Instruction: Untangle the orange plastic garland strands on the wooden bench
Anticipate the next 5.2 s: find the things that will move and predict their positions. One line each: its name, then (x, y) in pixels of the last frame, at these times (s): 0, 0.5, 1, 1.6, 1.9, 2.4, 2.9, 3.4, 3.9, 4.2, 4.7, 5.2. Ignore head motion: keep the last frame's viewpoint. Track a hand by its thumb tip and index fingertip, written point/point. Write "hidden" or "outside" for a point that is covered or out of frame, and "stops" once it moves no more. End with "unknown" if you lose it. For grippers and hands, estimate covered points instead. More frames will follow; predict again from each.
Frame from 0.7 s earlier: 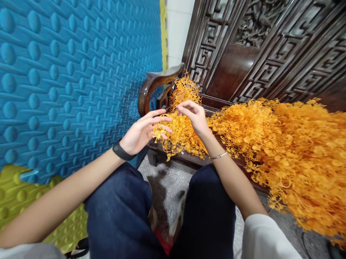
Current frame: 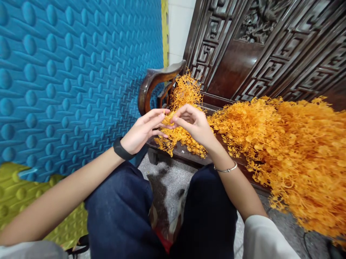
orange plastic garland sprig: (168, 131) (175, 131) (184, 122) (172, 102) (167, 99) (157, 112) (152, 160) (155, 154) (161, 153) (159, 157) (155, 168) (151, 156)
left hand: (166, 115)/(170, 111) (178, 118)/(171, 126) (187, 109)/(182, 118) (170, 96)/(170, 104) (161, 92)/(160, 94) (149, 101)/(150, 99) (160, 136)/(160, 138) (164, 140)/(163, 138) (167, 138)/(166, 136) (169, 138)/(162, 142) (163, 143)/(159, 146) (159, 135)/(160, 134)
right hand: (172, 119)/(176, 120) (186, 100)/(187, 106) (191, 93)/(186, 95) (199, 103)/(199, 103) (196, 106)/(194, 104) (192, 109)/(190, 106) (167, 146)/(163, 149) (171, 146)/(162, 140) (166, 140)/(168, 139) (167, 134)/(170, 136) (202, 100)/(202, 103) (181, 107)/(180, 106)

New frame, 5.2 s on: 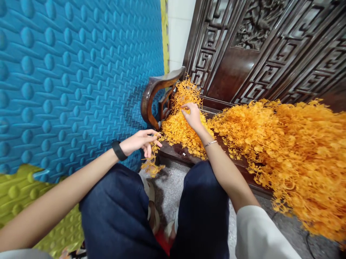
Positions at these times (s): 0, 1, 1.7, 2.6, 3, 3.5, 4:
orange plastic garland sprig: (153, 158) (157, 148) (154, 146) (159, 144) (162, 144) (167, 135) (168, 132)
left hand: (161, 138)/(161, 137) (161, 127)/(153, 130) (150, 121)/(142, 131) (153, 106)/(171, 122) (159, 111)/(152, 135) (171, 126)/(156, 139) (171, 116)/(158, 130)
right hand: (182, 110)/(180, 110) (157, 138)/(160, 138) (214, 106)/(215, 106) (174, 123)/(172, 122) (163, 133)/(161, 131) (167, 124)/(169, 124) (169, 117)/(170, 117)

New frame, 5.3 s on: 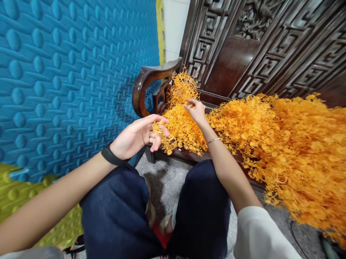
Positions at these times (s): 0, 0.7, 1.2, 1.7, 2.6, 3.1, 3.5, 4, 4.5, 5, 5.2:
orange plastic garland sprig: (164, 137) (164, 138) (176, 126) (167, 123) (139, 114) (142, 120) (151, 133) (143, 156) (146, 148) (150, 148) (151, 148)
left hand: (158, 116)/(167, 123) (133, 103)/(149, 113) (160, 131)/(168, 127) (160, 133)/(161, 125) (144, 110)/(155, 111) (133, 114)/(135, 112) (100, 98)/(127, 105) (156, 149)/(161, 145) (157, 141)/(155, 143) (161, 136)/(157, 140) (161, 135)/(160, 132)
right hand: (184, 106)/(185, 102) (164, 124)/(159, 124) (173, 102)/(167, 96) (177, 100)/(173, 87) (148, 141)/(138, 112) (159, 128)/(146, 118) (159, 123)/(150, 117) (150, 147)/(148, 142) (159, 138)/(158, 131) (162, 137)/(164, 133) (163, 133)/(165, 132)

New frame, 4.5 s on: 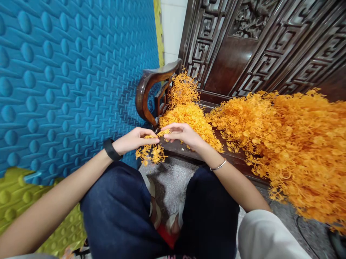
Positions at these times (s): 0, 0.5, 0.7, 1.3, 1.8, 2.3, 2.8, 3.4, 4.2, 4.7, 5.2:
orange plastic garland sprig: (151, 149) (154, 148) (156, 149) (162, 149) (165, 140) (159, 142) (161, 142) (161, 141) (160, 141) (168, 139) (166, 137)
left hand: (162, 142)/(159, 143) (165, 136)/(161, 140) (165, 135)/(164, 133) (172, 132)/(164, 138) (170, 125)/(163, 133) (167, 128)/(164, 133) (167, 125)/(167, 128) (166, 121)/(164, 129) (163, 119)/(162, 127) (171, 124)/(173, 124) (170, 124)/(172, 117)
right hand: (163, 138)/(161, 132) (166, 138)/(168, 134) (167, 133)/(169, 133) (169, 124)/(174, 125) (176, 110)/(179, 111) (192, 105)/(194, 103) (190, 105)/(188, 105) (168, 123)/(167, 121) (206, 97)/(205, 99) (197, 107)/(198, 106) (184, 110)/(184, 108)

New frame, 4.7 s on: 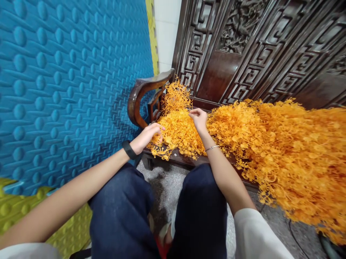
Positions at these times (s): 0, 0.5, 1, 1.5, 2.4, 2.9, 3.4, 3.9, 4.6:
orange plastic garland sprig: (159, 145) (157, 143) (154, 143) (154, 140) (147, 136) (151, 141) (152, 142) (151, 135) (153, 145)
left hand: (162, 131)/(164, 130) (161, 130)/(163, 124) (159, 130)/(155, 131) (163, 132)/(153, 130) (153, 127)/(143, 128) (157, 123)/(155, 127) (160, 127)/(159, 130) (154, 124)/(154, 121) (163, 140)/(160, 133)
right hand: (189, 114)/(189, 112) (176, 117)/(175, 115) (158, 133)/(163, 133) (156, 128)/(161, 127) (199, 105)/(202, 107) (186, 112)/(185, 111) (184, 114)/(184, 104) (171, 131)/(168, 123) (163, 131)/(163, 126)

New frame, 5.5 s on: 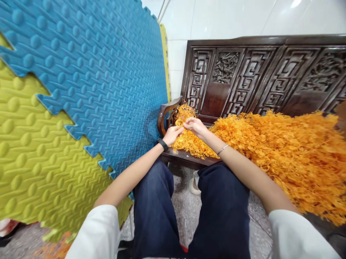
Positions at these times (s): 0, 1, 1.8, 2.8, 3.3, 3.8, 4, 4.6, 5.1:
orange plastic garland sprig: (179, 137) (170, 132) (165, 144) (165, 151) (167, 148) (170, 147) (171, 146) (169, 150) (168, 149)
left hand: (186, 127)/(181, 134) (171, 120)/(170, 129) (173, 132)/(170, 136) (177, 133)/(177, 143) (177, 131)/(174, 129) (177, 128)/(174, 134) (177, 127)/(173, 133) (175, 133)/(174, 137) (174, 133)/(175, 134)
right hand: (181, 126)/(187, 123) (172, 127)/(179, 124) (201, 129)/(205, 129) (178, 123)/(175, 125) (174, 129)/(176, 129) (175, 126)/(177, 126) (174, 126)/(175, 126) (185, 122)/(186, 124) (183, 125)/(181, 121)

